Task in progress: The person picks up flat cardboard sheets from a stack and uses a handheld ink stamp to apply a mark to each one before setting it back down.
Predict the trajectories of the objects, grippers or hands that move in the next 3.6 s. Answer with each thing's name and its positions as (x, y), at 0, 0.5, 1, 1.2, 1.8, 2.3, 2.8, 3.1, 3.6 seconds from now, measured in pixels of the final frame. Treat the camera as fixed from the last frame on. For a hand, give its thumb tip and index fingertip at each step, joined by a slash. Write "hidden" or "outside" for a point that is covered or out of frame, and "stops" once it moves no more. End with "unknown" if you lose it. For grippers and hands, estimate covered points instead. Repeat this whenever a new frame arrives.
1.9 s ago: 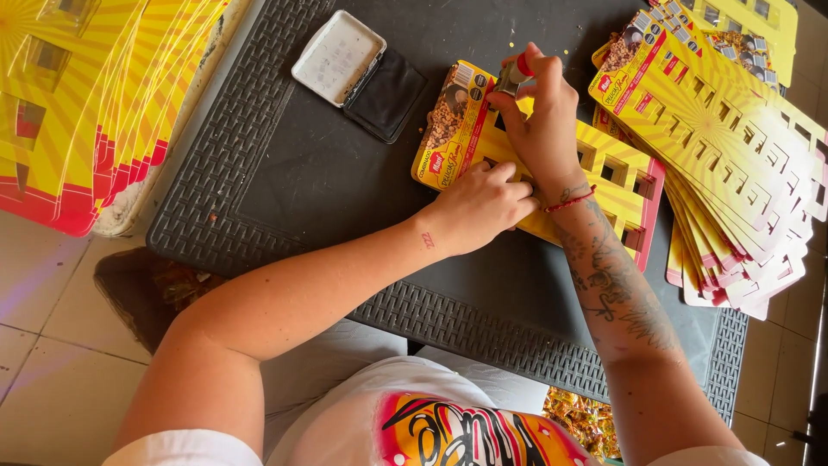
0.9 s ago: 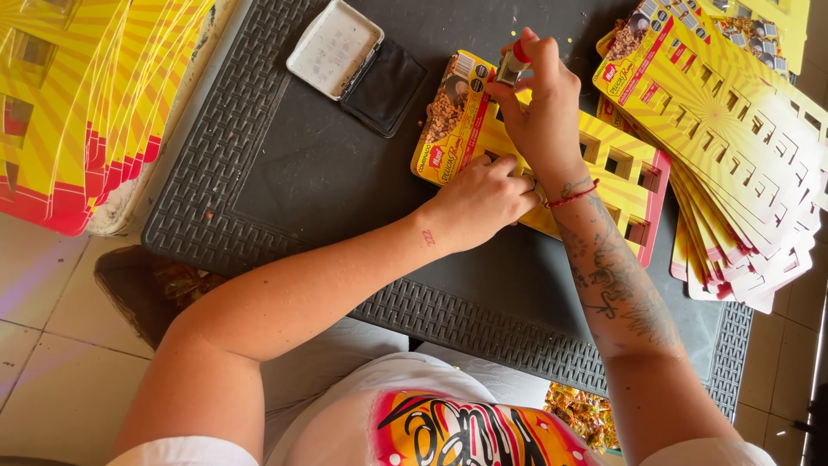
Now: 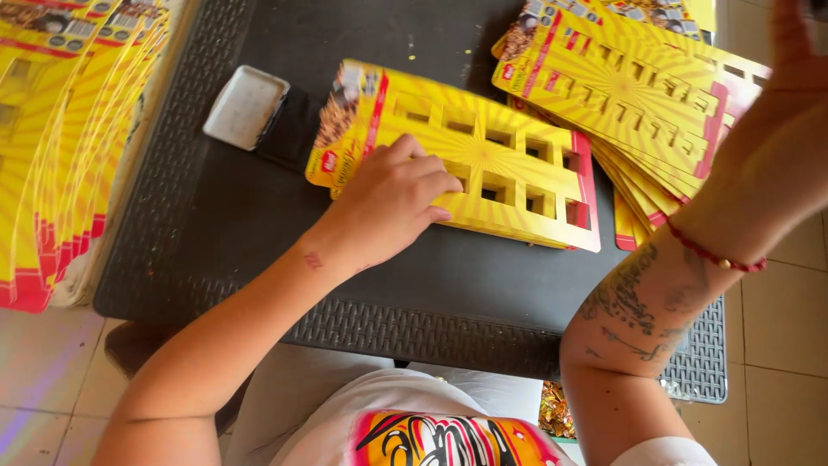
ink stamp with red knob: hidden hidden (826, 5) (472, 31) (327, 91) (415, 68) (403, 85) (407, 86) (398, 86)
yellow cardboard sheet with cutouts: (455, 155) (619, 74) (607, 99) stops
left hand: (445, 216)/(454, 188) (593, 116)/(599, 96) (466, 181)/(481, 133) (339, 175)/(300, 86) (319, 177)/(253, 100) (441, 200)/(445, 207) (441, 204)/(441, 212) (442, 201)/(445, 210) (443, 212)/(442, 211)

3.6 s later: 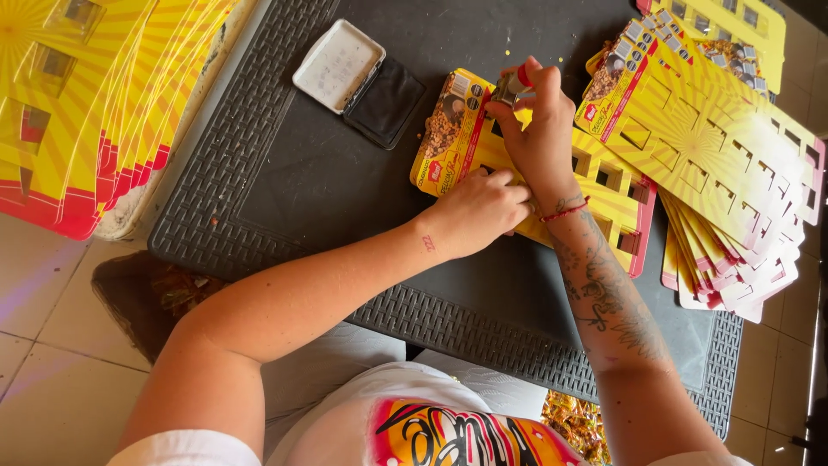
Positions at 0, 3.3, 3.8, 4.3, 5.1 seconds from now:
ink stamp with red knob: (512, 85) hidden (483, 77) (409, 101) (539, 64)
left hand: (512, 220)/(512, 219) (652, 229)/(668, 210) (389, 146)/(347, 18) (399, 152)/(365, 30) (508, 224)/(532, 207)

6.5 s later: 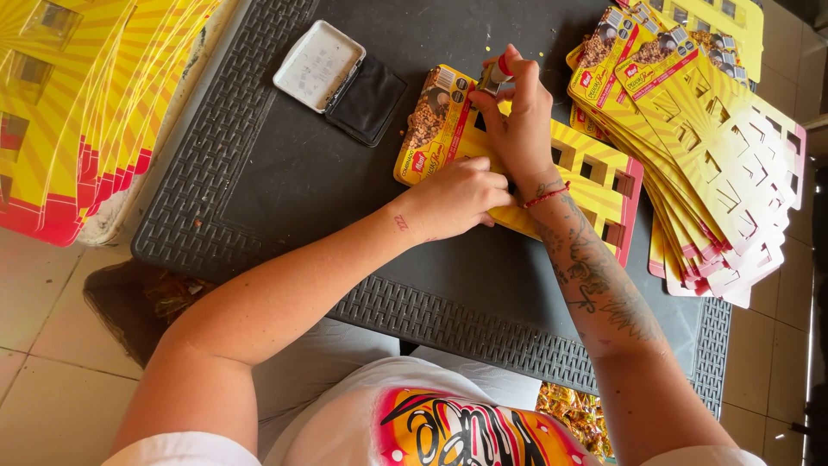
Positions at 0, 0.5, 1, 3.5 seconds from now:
ink stamp with red knob: (498, 75) (496, 74) (495, 75) outside
yellow cardboard sheet with cutouts: (519, 163) (519, 163) (519, 163) (692, 114)
left hand: (490, 222)/(505, 207) (490, 222)/(505, 206) (489, 221)/(505, 206) (644, 140)/(679, 128)
right hand: (475, 87)/(503, 62) (474, 87)/(504, 62) (474, 89)/(504, 61) outside

